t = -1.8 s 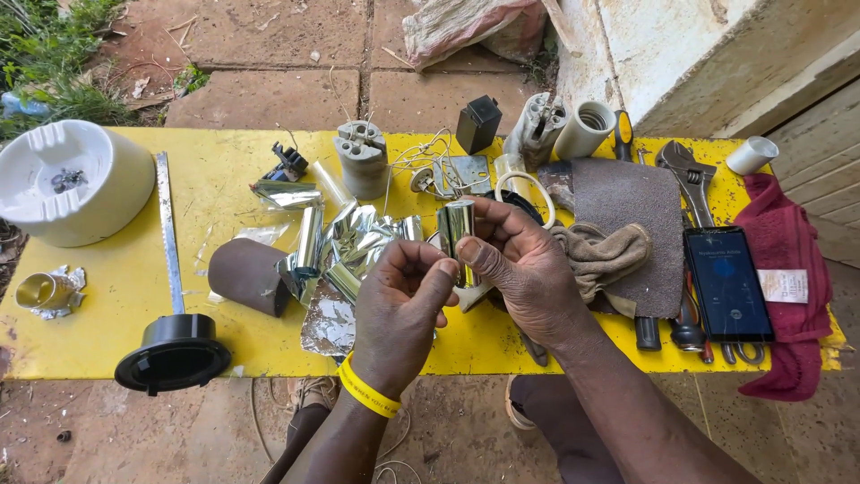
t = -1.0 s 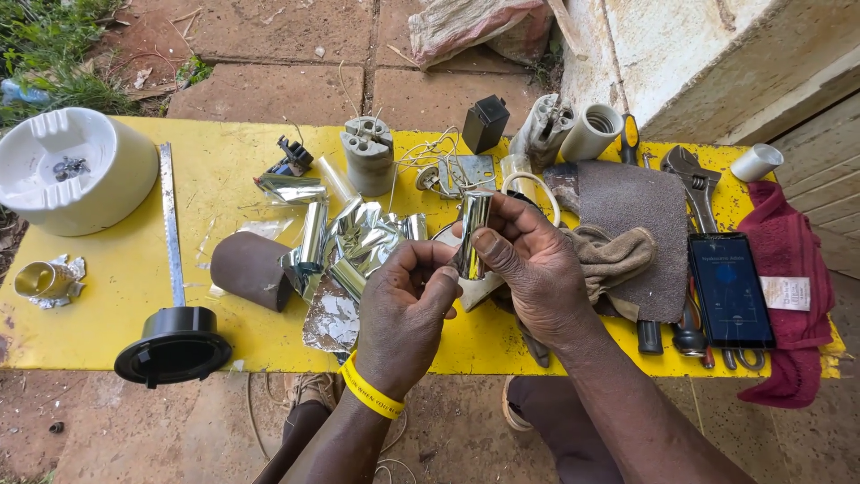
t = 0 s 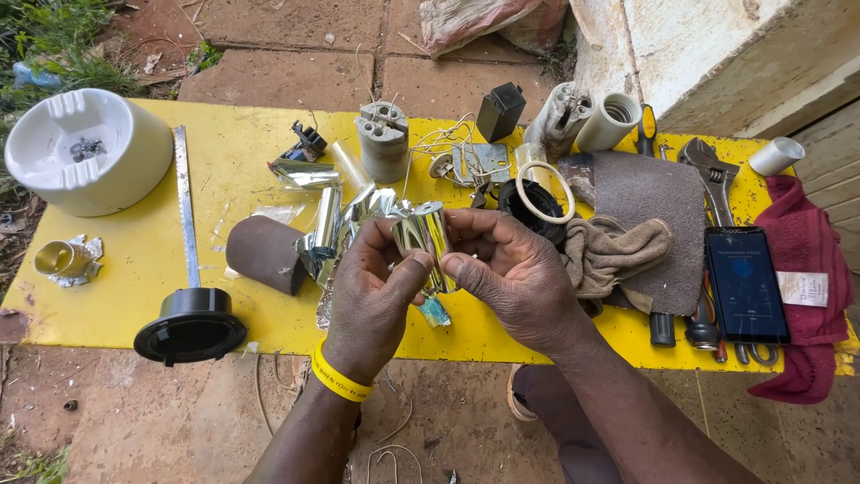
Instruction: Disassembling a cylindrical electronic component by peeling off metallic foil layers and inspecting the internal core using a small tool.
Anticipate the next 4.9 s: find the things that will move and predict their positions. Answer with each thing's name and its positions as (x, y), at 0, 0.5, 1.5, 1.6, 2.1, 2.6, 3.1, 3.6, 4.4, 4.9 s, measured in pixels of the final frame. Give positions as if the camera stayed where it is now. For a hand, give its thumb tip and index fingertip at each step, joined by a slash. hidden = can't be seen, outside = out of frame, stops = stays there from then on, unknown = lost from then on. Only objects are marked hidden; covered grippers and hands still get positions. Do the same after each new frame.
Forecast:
shiny foil-wound capacitor core: (434, 247) (399, 233) (420, 240) (427, 241) (430, 239) (436, 242) (431, 240) (431, 236) (438, 224) (465, 231)
small blue utility knife: (433, 311) (426, 298) (473, 274) (474, 274) (470, 272) (469, 276) (471, 276) (474, 275) (669, 241) (775, 274)
left hand: (421, 254)/(418, 241) (392, 230)/(381, 231) (419, 237)/(396, 238) (423, 239)/(407, 234) (422, 239)/(404, 238) (430, 242)/(411, 239) (421, 243)/(402, 239) (424, 242)/(405, 237) (432, 232)/(408, 233) (456, 235)/(431, 234)
right hand: (446, 261)/(441, 219) (423, 305)/(426, 273) (484, 271)/(463, 256) (469, 276)/(459, 252) (473, 275)/(457, 251) (472, 276)/(458, 268) (474, 275)/(459, 268) (471, 274)/(455, 260) (662, 245)/(655, 250) (774, 274)/(762, 289)

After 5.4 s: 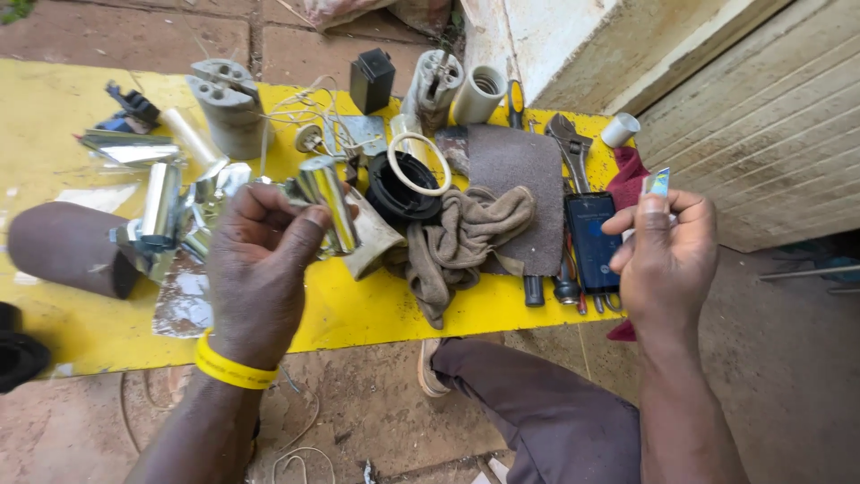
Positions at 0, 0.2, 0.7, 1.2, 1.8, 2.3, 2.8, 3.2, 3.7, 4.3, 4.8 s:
shiny foil-wound capacitor core: (331, 206) (347, 215) (352, 223) (362, 228) (367, 225) (351, 218) (363, 225) (367, 225) (349, 213) (377, 229) (384, 224)
small blue utility knife: (656, 191) (485, 223) (410, 258) (406, 267) (407, 272) (409, 272) (404, 265) (405, 270) (409, 266) (416, 229) (416, 209)
left hand: (322, 212)/(294, 213) (339, 218)/(315, 221) (344, 223)/(333, 222) (349, 229)/(343, 228) (360, 234)/(349, 232) (343, 223)/(331, 226) (356, 230)/(345, 228) (360, 230)/(352, 231) (340, 225)/(328, 227) (363, 235)/(355, 231) (396, 268)/(372, 229)
right hand: (653, 195)/(652, 204) (480, 236)/(476, 233) (391, 249)/(382, 248) (387, 260)/(378, 254) (381, 263)/(377, 262) (385, 265)/(380, 271) (390, 250)/(380, 251) (377, 263)/(377, 262) (386, 263)/(380, 264) (371, 231)/(371, 199) (384, 219)/(391, 206)

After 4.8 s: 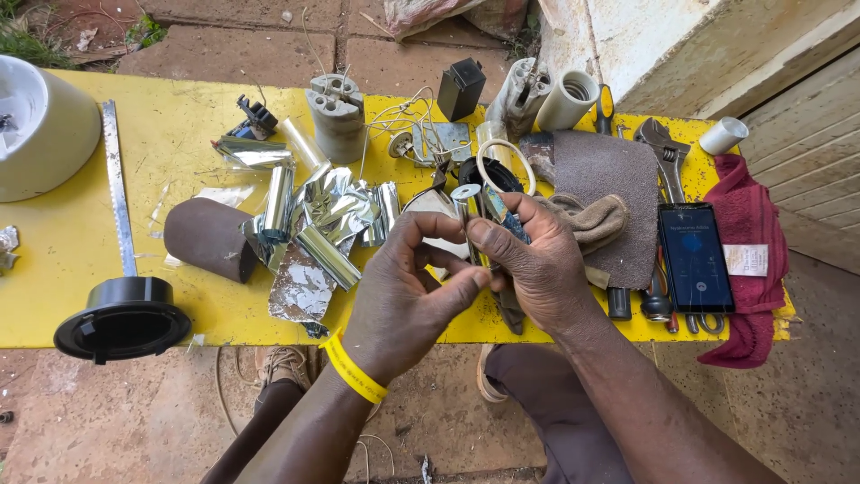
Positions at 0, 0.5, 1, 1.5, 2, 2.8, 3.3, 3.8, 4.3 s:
shiny foil-wound capacitor core: (472, 229) (479, 230) (488, 222) (475, 229) (484, 232) (446, 227) (479, 240) (472, 247) (551, 259)
small blue utility knife: (503, 215) (508, 215) (520, 209) (509, 217) (511, 217) (637, 209) (775, 284) (814, 269) (601, 258)
left hand: (483, 272)/(460, 233) (469, 268)/(462, 227) (470, 270)/(465, 233) (459, 269)/(458, 231) (447, 267)/(457, 230) (466, 267)/(460, 238) (453, 232)/(486, 223) (463, 270)/(484, 217) (567, 277)/(555, 229)
right hand: (471, 224)/(477, 211) (471, 229)/(475, 213) (479, 219)/(488, 208) (462, 232)/(473, 216) (477, 218)/(473, 211) (627, 217)/(607, 209) (755, 274)/(722, 287) (789, 257)/(770, 261) (573, 252)/(557, 246)

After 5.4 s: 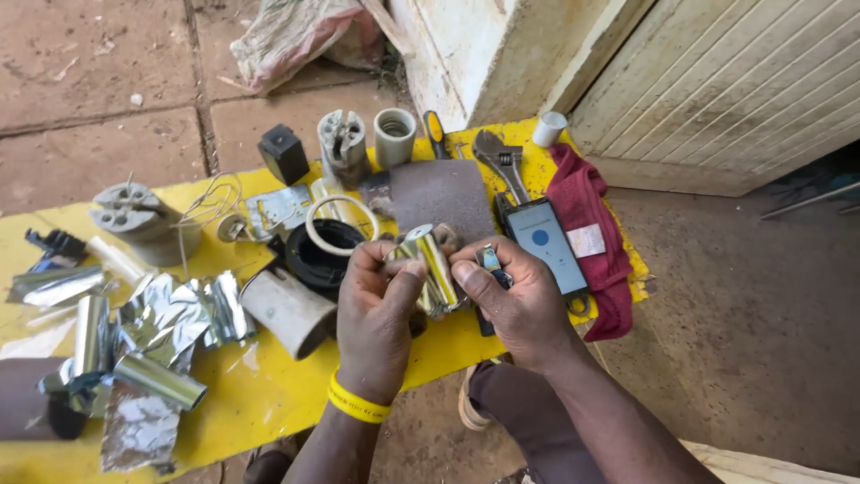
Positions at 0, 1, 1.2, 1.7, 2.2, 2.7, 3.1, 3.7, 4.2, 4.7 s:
shiny foil-wound capacitor core: (434, 269) (453, 287) (450, 288) (442, 287) (445, 284) (443, 287) (453, 283) (451, 290) (458, 292) (435, 279)
small blue utility knife: (494, 266) (589, 257) (570, 257) (589, 254) (605, 243) (525, 277) (497, 274) (496, 265) (501, 265) (486, 304)
left hand: (417, 265)/(402, 261) (445, 277)/(428, 271) (444, 276)/(433, 269) (430, 283)/(429, 227) (438, 289)/(431, 229) (452, 288)/(434, 234) (444, 282)/(440, 236) (443, 288)/(439, 284) (458, 297)/(456, 268) (433, 282)/(438, 271)
right hand: (460, 260)/(451, 256) (562, 246)/(547, 236) (536, 252)/(530, 241) (559, 256)/(558, 235) (576, 242)/(571, 229) (493, 282)/(496, 256) (466, 277)/(467, 256) (458, 278)/(461, 257) (460, 279)/(458, 257) (473, 311)/(465, 312)

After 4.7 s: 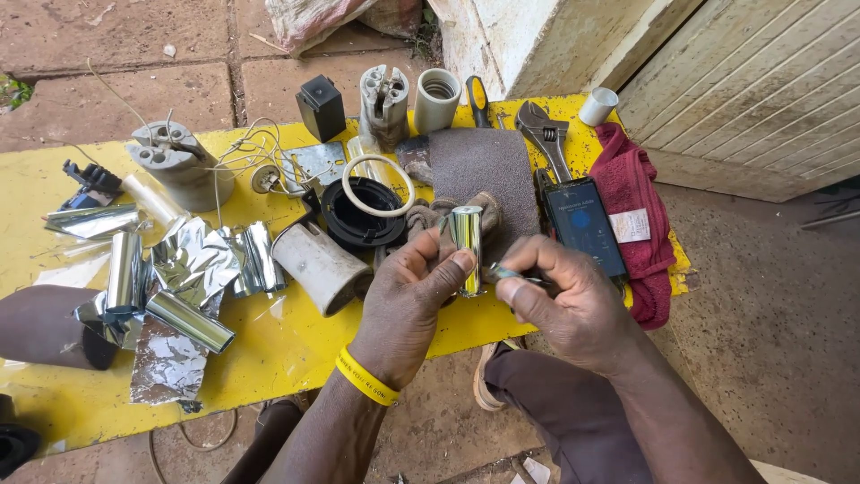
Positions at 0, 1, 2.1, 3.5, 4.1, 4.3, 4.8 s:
shiny foil-wound capacitor core: (466, 250) (457, 246) (454, 249) (450, 239) (460, 241) stops
small blue utility knife: (521, 278) (524, 285) (524, 292) (641, 234) (647, 229) (649, 217) (669, 233)
left hand: (465, 252)/(470, 242) (461, 233)/(471, 216) (455, 238)/(462, 221) (455, 242)/(448, 218) (468, 239)/(466, 218) stops
right hand: (508, 284)/(497, 284) (505, 278)/(490, 276) (498, 279)/(482, 274) (629, 241)/(626, 235) (640, 242)/(632, 226) (642, 233)/(642, 195) (649, 227)/(635, 222)

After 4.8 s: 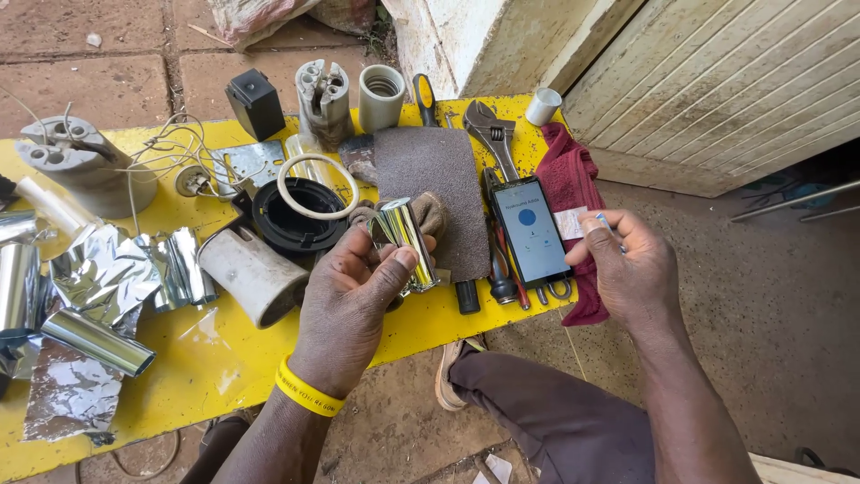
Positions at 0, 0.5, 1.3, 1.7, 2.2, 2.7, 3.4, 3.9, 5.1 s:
small blue utility knife: (609, 230) (520, 249) (591, 245) (607, 234) (597, 232) (597, 238) (594, 237) (593, 247) (585, 239)
left hand: (414, 241)/(415, 218) (438, 267)/(423, 208) (422, 272)/(413, 213) (419, 273)/(411, 216) (424, 273)/(416, 217) (426, 274)/(415, 216) stops
right hand: (591, 225)/(578, 220) (502, 246)/(488, 229) (564, 252)/(562, 242) (576, 232)/(576, 225) (578, 246)/(580, 196) (585, 251)/(570, 206) (583, 256)/(563, 223) (581, 269)/(560, 253) (566, 236)/(549, 230)

